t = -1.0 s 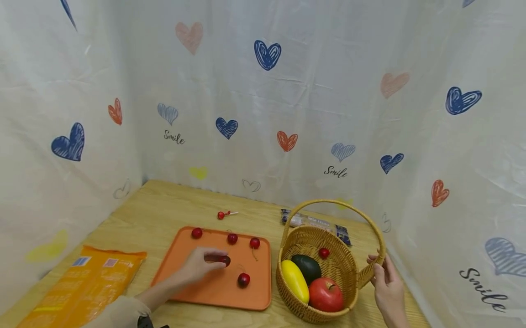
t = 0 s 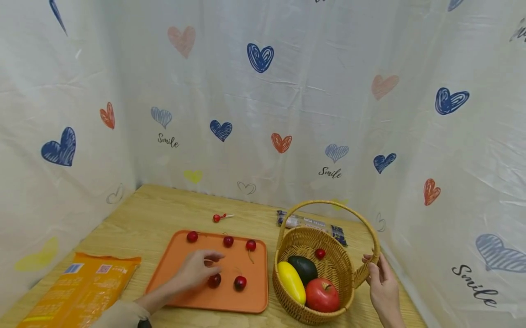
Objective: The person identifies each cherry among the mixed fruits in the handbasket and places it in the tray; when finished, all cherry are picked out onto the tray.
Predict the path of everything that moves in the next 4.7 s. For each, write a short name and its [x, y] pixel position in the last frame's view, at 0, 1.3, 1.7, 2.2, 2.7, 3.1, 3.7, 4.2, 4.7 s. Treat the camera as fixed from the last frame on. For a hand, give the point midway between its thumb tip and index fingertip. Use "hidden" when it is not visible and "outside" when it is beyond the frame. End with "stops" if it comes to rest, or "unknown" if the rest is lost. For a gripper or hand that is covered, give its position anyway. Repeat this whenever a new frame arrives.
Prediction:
left hand: [220, 267] [300, 266] [315, 263] [329, 260] [329, 250] [326, 247] [322, 257] [326, 255] [330, 254]

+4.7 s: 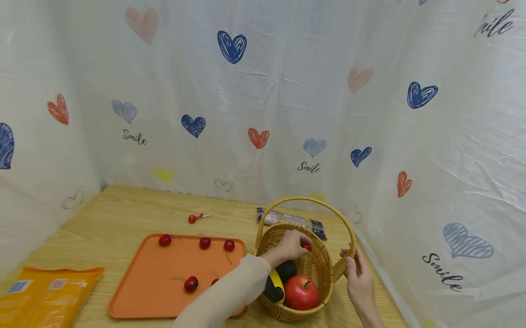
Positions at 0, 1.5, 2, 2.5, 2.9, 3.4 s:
red cherry: [307, 247] [277, 262] [243, 257] [209, 257] [182, 262] [153, 270]
left hand: [310, 250] [279, 266] [246, 258] [212, 258] [184, 263] [156, 271]

